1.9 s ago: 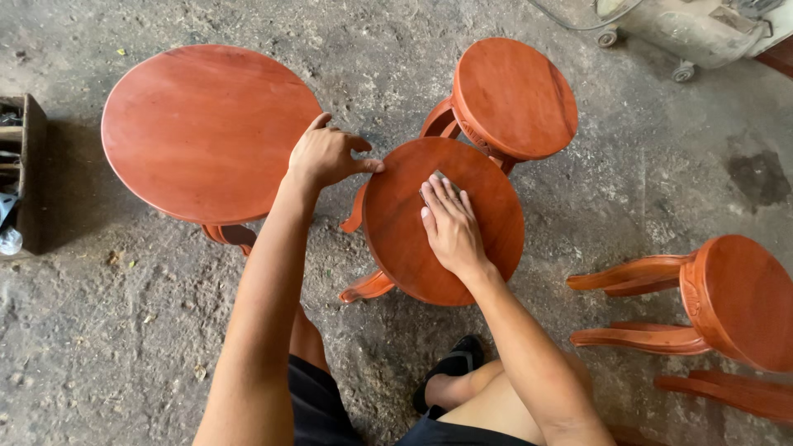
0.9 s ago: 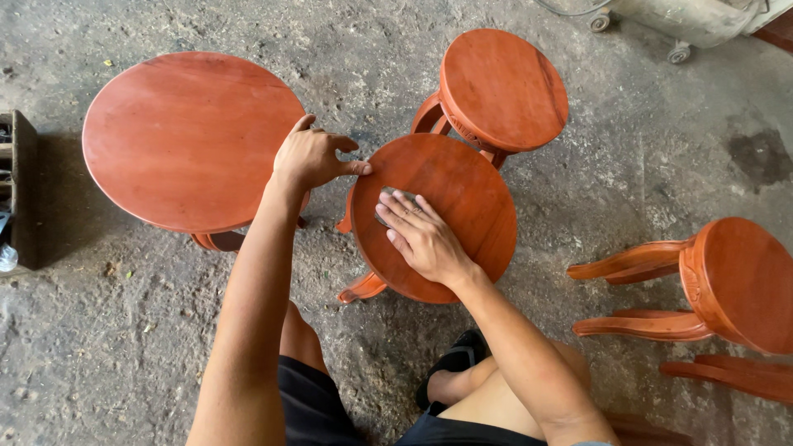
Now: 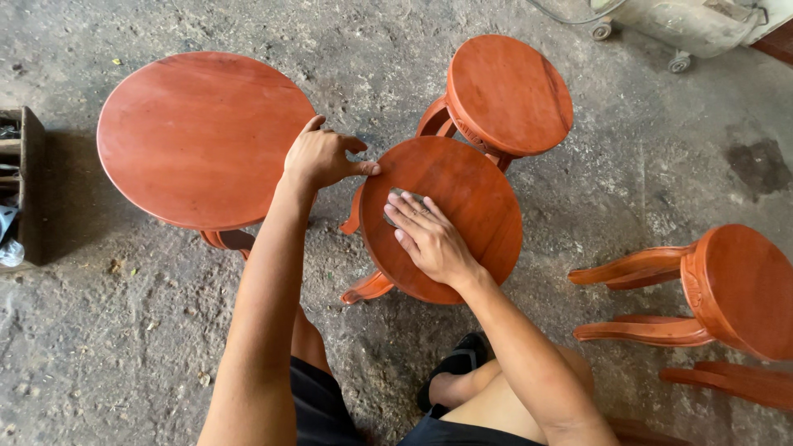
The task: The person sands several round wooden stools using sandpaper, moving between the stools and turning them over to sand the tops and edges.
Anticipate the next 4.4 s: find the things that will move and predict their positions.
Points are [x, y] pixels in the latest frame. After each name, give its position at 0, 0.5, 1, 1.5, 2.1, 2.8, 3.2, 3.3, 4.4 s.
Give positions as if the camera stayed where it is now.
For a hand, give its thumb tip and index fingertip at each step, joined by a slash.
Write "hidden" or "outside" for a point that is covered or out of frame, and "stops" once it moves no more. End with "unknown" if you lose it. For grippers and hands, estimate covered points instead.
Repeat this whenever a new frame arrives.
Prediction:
small piece of sandpaper: [403, 207] [400, 207] [400, 208] [402, 208] [402, 207] [403, 207] [402, 206] [402, 207] [427, 200]
left hand: [379, 175]/[359, 151] [378, 176]/[359, 151] [378, 176]/[359, 152] [378, 176]/[360, 152] [379, 175]/[361, 152] [370, 167]/[360, 156] [363, 189]/[364, 160] stops
right hand: [399, 232]/[388, 206] [398, 232]/[387, 206] [398, 233]/[387, 207] [398, 233]/[388, 207] [398, 233]/[388, 206] [399, 232]/[389, 207] [398, 232]/[388, 207] [398, 232]/[388, 207] [426, 227]/[417, 205]

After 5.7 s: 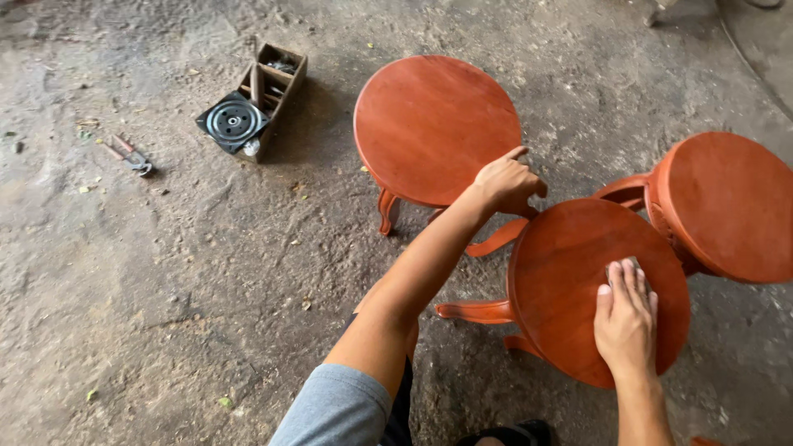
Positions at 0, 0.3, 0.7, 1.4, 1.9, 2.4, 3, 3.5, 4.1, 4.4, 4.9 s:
small piece of sandpaper: [624, 273] [632, 274] [584, 269] [631, 262] [624, 260] [616, 253] [551, 255] [629, 256] [622, 257] [616, 258] [615, 258]
left hand: [533, 221]/[537, 198] [535, 222]/[535, 208] [531, 222]/[534, 203] [534, 213]/[542, 194] [547, 216]/[544, 195] [543, 214]/[539, 193] [541, 215]/[538, 194] [559, 210]/[557, 188] [500, 318]/[494, 262] [496, 315]/[499, 314] [502, 313]/[510, 308]
right hand: [600, 286]/[610, 263] [606, 289]/[617, 266] [562, 294]/[564, 265] [603, 275]/[615, 253] [593, 273]/[606, 251] [585, 269]/[594, 245] [531, 284]/[535, 258] [602, 269]/[615, 249] [604, 271]/[614, 252] [598, 271]/[610, 251] [595, 271]/[607, 250]

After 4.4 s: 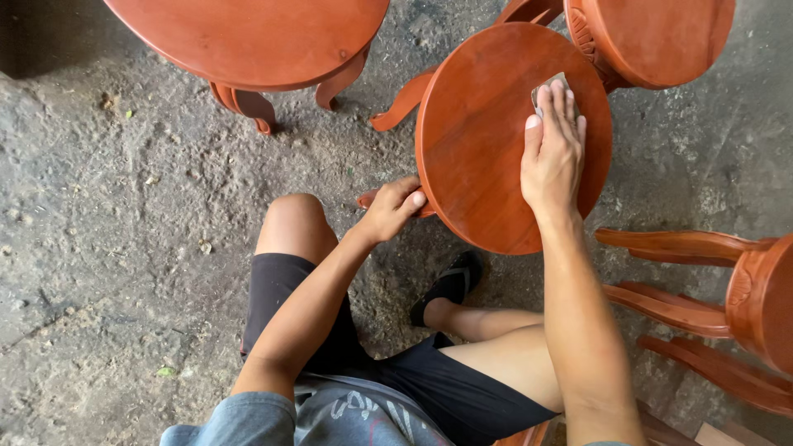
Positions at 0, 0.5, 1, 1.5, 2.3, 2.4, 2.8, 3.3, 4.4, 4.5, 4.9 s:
small piece of sandpaper: [553, 94] [552, 94] [551, 93] [536, 95] [518, 116] [555, 102] [561, 105] [551, 103] [539, 104] stops
left hand: [427, 195]/[428, 187] [433, 191]/[438, 178] [449, 211]/[443, 173] [439, 206]/[436, 179] [408, 173]/[401, 133] [432, 184]/[402, 131] [465, 186]/[424, 141] [442, 83]/[445, 49] [414, 165]/[424, 162] [422, 169]/[437, 164] [442, 215]/[447, 173]
right hand: [534, 117]/[544, 86] [530, 118]/[541, 85] [528, 117]/[539, 83] [509, 125]/[518, 89] [498, 161]/[495, 127] [533, 137]/[540, 99] [540, 142]/[547, 106] [530, 137]/[536, 101] [524, 132]/[531, 96] stops

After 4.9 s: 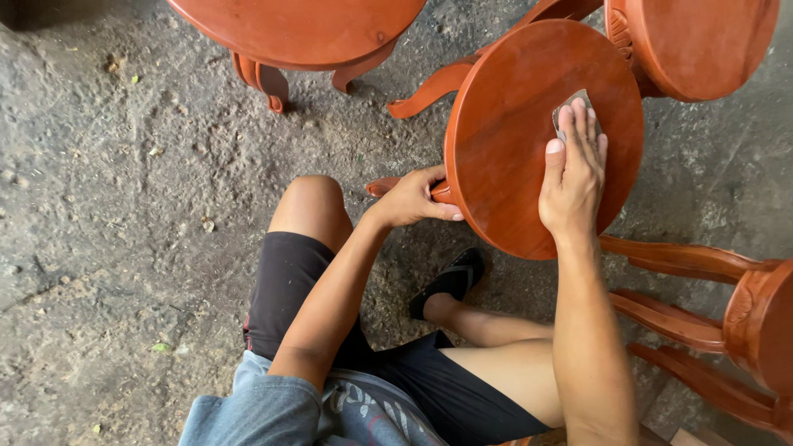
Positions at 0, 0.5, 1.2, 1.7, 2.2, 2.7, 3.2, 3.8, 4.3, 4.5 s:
round red wooden stool: [297, 25] [297, 25] [297, 25] [297, 25] [297, 25] [297, 25] outside outside outside outside
left hand: [460, 218]/[467, 177] [456, 195]/[461, 181] [443, 159]/[453, 164] [457, 180]/[452, 163] [472, 172]/[445, 123] [504, 61]/[506, 5] outside outside outside outside

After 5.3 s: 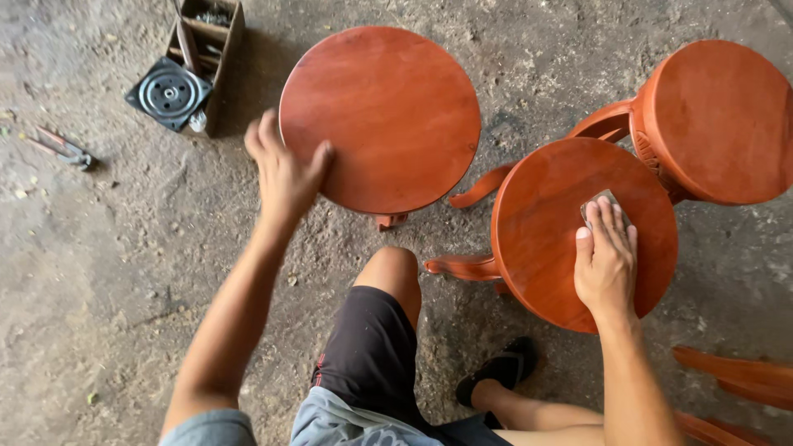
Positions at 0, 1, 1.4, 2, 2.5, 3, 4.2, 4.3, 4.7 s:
small piece of sandpaper: [602, 209] [361, 155] [332, 118] [462, 46] [488, 89] [500, 154] [330, 201] [291, 212] [296, 186]
round red wooden stool: [379, 120] [379, 120] [385, 120] [388, 123] [391, 132] [393, 131] [347, 131] stops
left hand: [328, 147]/[272, 113] [318, 67]/[305, 80] [302, 59]/[310, 81] [315, 70]/[307, 86] [320, 73]/[310, 89] [322, 69]/[312, 88] [324, 216]/[312, 205] [293, 213]/[284, 200] [325, 150]/[309, 127]
right hand: [583, 231]/[590, 207] [373, 184]/[362, 154] [339, 143]/[327, 112] [445, 39]/[440, 44] [499, 90]/[481, 96] [496, 163]/[490, 146] [369, 157]/[371, 146] stops

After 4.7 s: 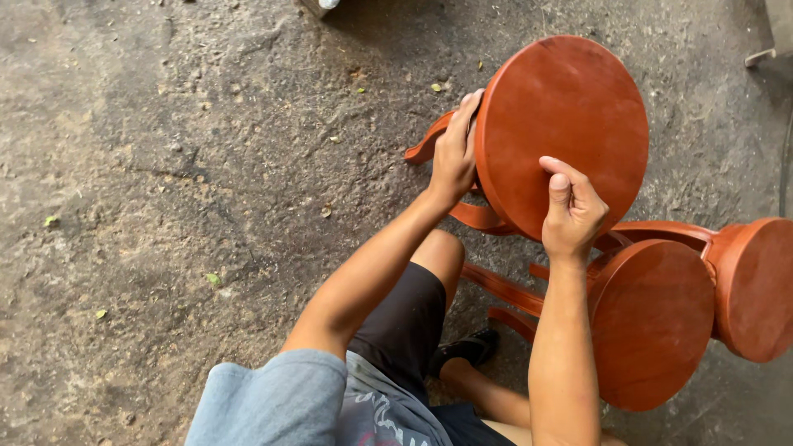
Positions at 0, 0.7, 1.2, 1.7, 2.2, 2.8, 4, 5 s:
small piece of sandpaper: [432, 145] [463, 104] [447, 190] [551, 196] [675, 313] [669, 327] [684, 330] [717, 360]
round red wooden stool: [563, 139] [559, 137] [566, 139] [591, 140] [580, 137] [613, 122] [571, 102] [571, 102]
left hand: [477, 125]/[476, 94] [447, 139]/[456, 102] [430, 178]/[436, 176] [536, 200]/[547, 192] [535, 240]/[594, 210] [543, 213]/[609, 209] [669, 258]/[663, 237] [684, 249]/[658, 232]
right hand: [555, 171]/[549, 161] [559, 174]/[553, 166] [567, 168]/[557, 160] [623, 197]/[581, 161] [667, 326]/[683, 321] [668, 332]/[690, 339] [680, 338]/[703, 335] [707, 368]/[733, 366]

